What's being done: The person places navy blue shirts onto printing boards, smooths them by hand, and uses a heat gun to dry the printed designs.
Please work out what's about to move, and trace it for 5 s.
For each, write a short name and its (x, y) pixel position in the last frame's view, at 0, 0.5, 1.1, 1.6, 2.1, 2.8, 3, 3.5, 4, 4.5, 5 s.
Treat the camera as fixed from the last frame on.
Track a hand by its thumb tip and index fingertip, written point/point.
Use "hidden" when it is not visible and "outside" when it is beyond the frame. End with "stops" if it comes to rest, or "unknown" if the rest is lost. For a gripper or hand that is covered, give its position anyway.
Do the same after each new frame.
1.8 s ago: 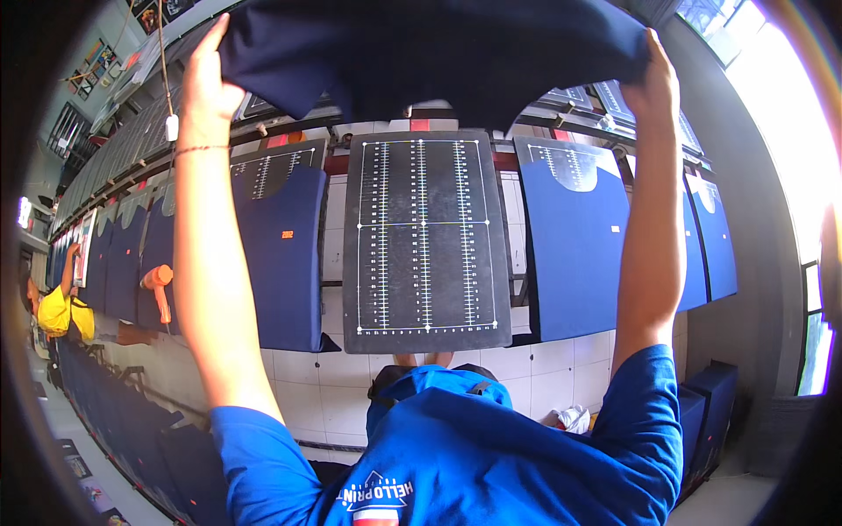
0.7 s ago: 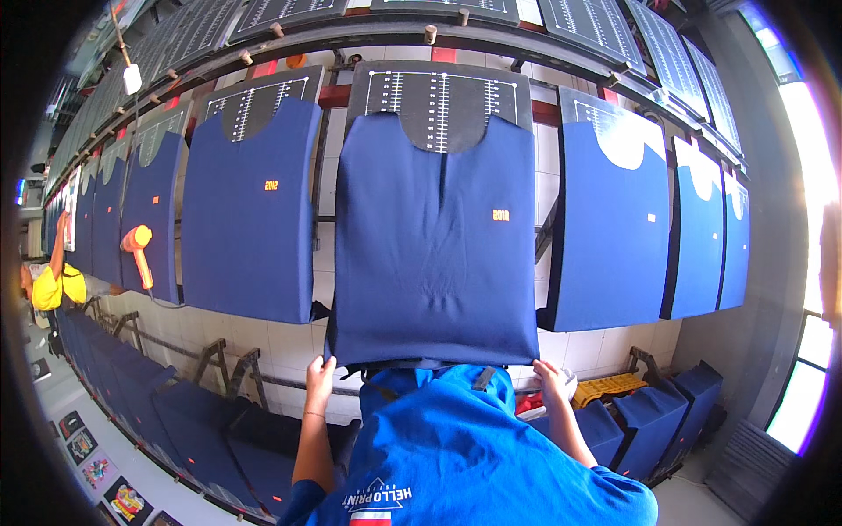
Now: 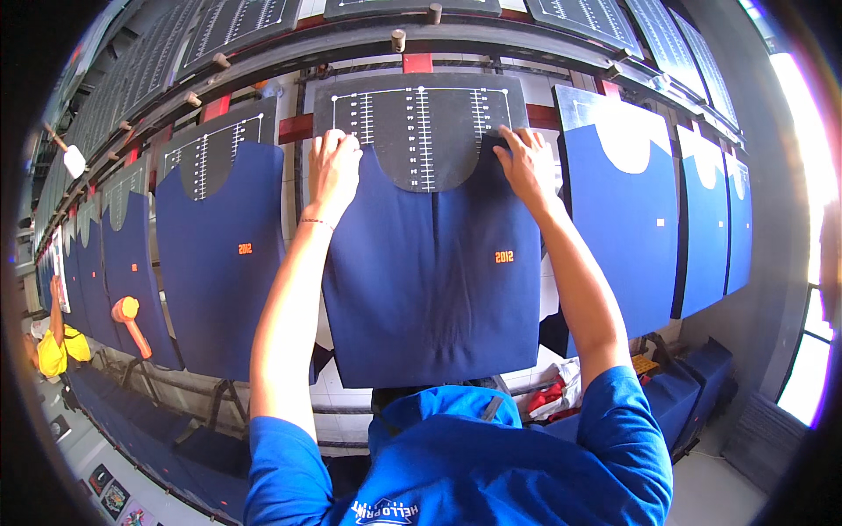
navy blue shirt: (434, 274) (430, 260) (431, 253) (430, 252) (429, 255) (423, 258) (425, 256) (429, 261) stops
left hand: (356, 151)/(352, 139) (350, 128)/(343, 126) (354, 123)/(348, 119) (355, 122)/(346, 120) (342, 153)/(324, 141) (307, 276)/(331, 280) (303, 274)/(322, 276) (319, 303)/(341, 306) (321, 316)/(340, 317) (325, 276)/(317, 287) (305, 289)/(288, 280)
right hand: (498, 149)/(504, 129) (505, 123)/(509, 120) (500, 116)/(505, 114) (500, 118)/(504, 115) (512, 118)/(522, 112) (538, 262)/(517, 265) (543, 266)/(523, 268) (540, 296)/(514, 299) (550, 305)/(558, 290) (415, 385)/(385, 352) (332, 342)/(309, 290)

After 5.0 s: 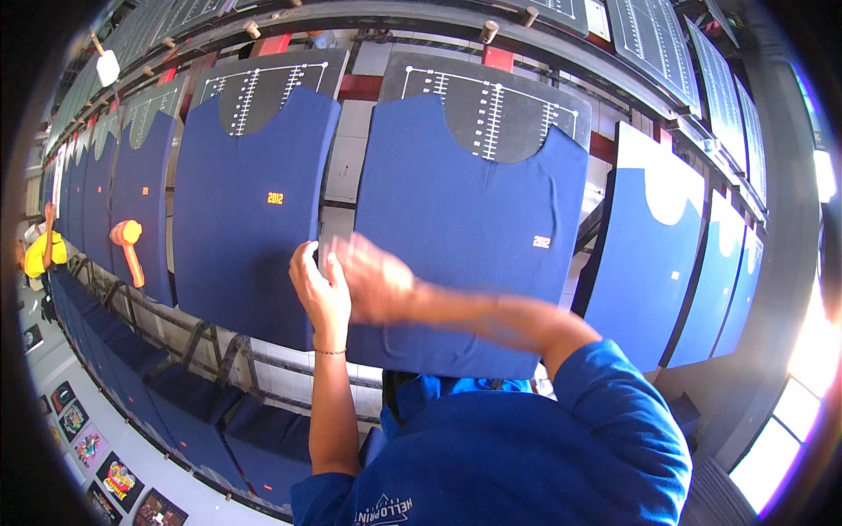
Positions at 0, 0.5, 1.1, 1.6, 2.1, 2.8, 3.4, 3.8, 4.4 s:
navy blue shirt: (460, 250) (478, 252) (481, 258) stops
navy blue shirt: (641, 283) (641, 283) (641, 283) (615, 276) (761, 213) (645, 296) (596, 288) (629, 299) (638, 288)
left hand: (329, 256)/(313, 243) (470, 200)/(459, 156) (514, 386)/(533, 358) (531, 337)/(536, 329) (796, 154)/(782, 126) (560, 339)/(548, 353) (513, 380)/(506, 382) (621, 212)/(627, 191) (631, 175)/(626, 170)
right hand: (343, 315)/(332, 258) (543, 144)/(557, 105) (563, 336)/(582, 314) (644, 355)/(626, 348) (817, 266)/(813, 256) (672, 349)/(670, 352) (630, 387)/(629, 385) (681, 254)/(691, 238) (692, 212)/(692, 210)

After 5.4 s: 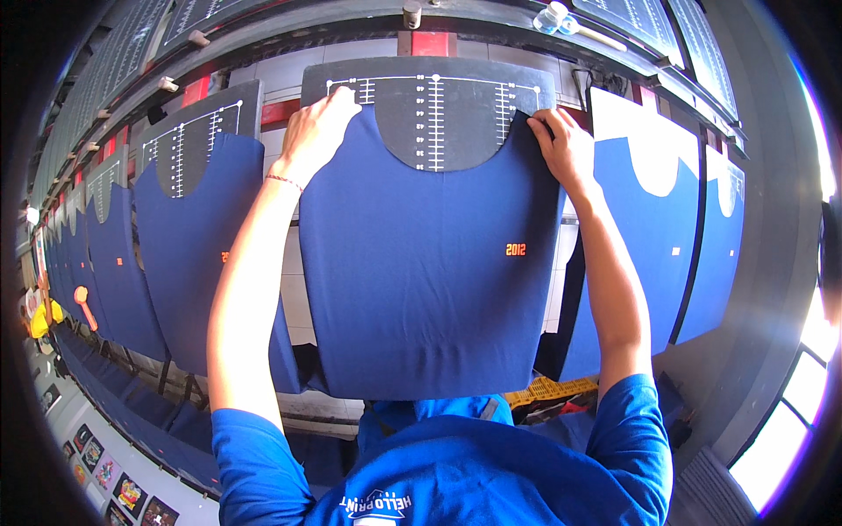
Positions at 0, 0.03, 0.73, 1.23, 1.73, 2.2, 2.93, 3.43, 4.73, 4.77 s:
left hand: (353, 106)/(343, 103) (353, 107)/(343, 103) (335, 129)/(311, 105) (312, 341)/(328, 337) (303, 338)/(312, 334) (310, 184)/(293, 167) (290, 140)/(283, 138) (297, 256)/(303, 260) (300, 314)/(308, 308) (300, 314)/(309, 308)
right hand: (531, 122)/(538, 119) (531, 122)/(538, 119) (547, 125)/(579, 108) (534, 342)/(516, 335) (540, 343)/(523, 336) (478, 228)/(495, 201) (382, 105)/(390, 95) (550, 258)/(527, 256) (538, 336)/(517, 326) (538, 336)/(518, 326)

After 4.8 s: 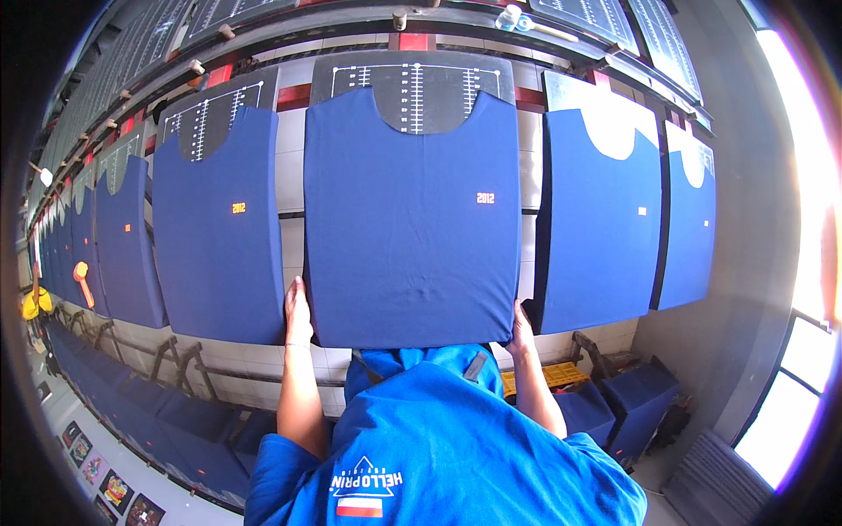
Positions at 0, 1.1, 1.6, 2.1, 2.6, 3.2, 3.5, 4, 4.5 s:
navy blue shirt: (412, 230) (410, 227) (406, 221) (417, 219) (425, 216) stops
navy blue shirt: (603, 227) (603, 227) (603, 227) (603, 227) (603, 227) (605, 241) (715, 134) (691, 209) (585, 235)
left hand: (296, 275)/(303, 276) (310, 317)/(313, 310) (407, 276)/(379, 243) (451, 198)/(441, 158) (539, 339)/(556, 308) (500, 331)/(491, 311) (619, 49)/(612, 8) (602, 219)/(568, 206) (497, 333)/(489, 343)
right hand: (519, 300)/(499, 295) (323, 136)/(333, 92) (448, 170)/(449, 124) (466, 349)/(449, 313) (583, 234)/(606, 216) (652, 311)/(640, 302) (789, 171)/(784, 163) (731, 257)/(720, 249) (635, 322)/(631, 322)

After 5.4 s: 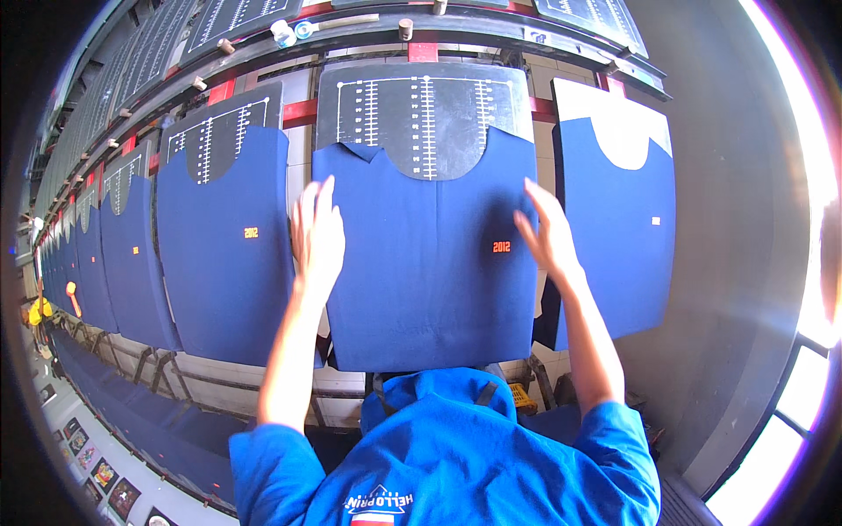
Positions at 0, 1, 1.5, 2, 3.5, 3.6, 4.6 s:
navy blue shirt: (429, 263) (426, 240) stops
left hand: (334, 214)/(331, 188) (352, 108)/(352, 106) (362, 109)/(348, 105) (351, 162)/(333, 126) (312, 263)/(332, 261) (317, 261)/(326, 260) (413, 286)/(386, 251)
right hand: (519, 223)/(530, 196) (511, 111)/(515, 108) (510, 114)/(515, 106) (526, 140)/(546, 109) (452, 186)/(471, 143) (430, 212)/(446, 166) (454, 238)/(440, 192)

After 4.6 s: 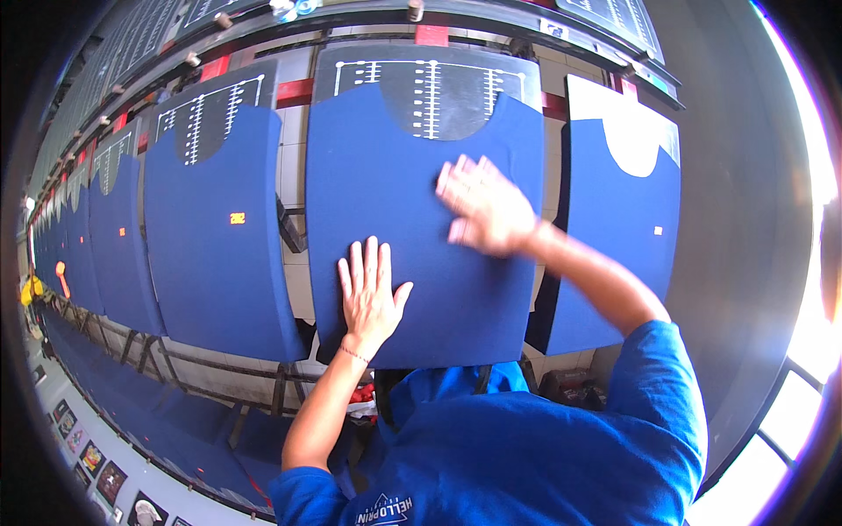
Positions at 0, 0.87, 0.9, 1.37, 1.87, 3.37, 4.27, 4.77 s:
navy blue shirt: (424, 237) (446, 239) stops
navy blue shirt: (622, 241) (622, 241) (622, 241) (594, 247) (718, 138) (603, 264) (603, 260) (601, 253)
left hand: (406, 280)/(381, 240) (510, 370)/(526, 341) (522, 372)/(541, 343) (500, 319)/(508, 309) (738, 94)/(733, 32) (529, 345)/(524, 343) (592, 140)/(585, 137) (591, 125)/(583, 121)
right hand: (454, 233)/(444, 183) (579, 305)/(584, 288) (600, 298)/(605, 284) (638, 324)/(617, 320) (807, 220)/(800, 205) (652, 322)/(654, 315) (672, 171)/(673, 169) (670, 161)/(669, 159)

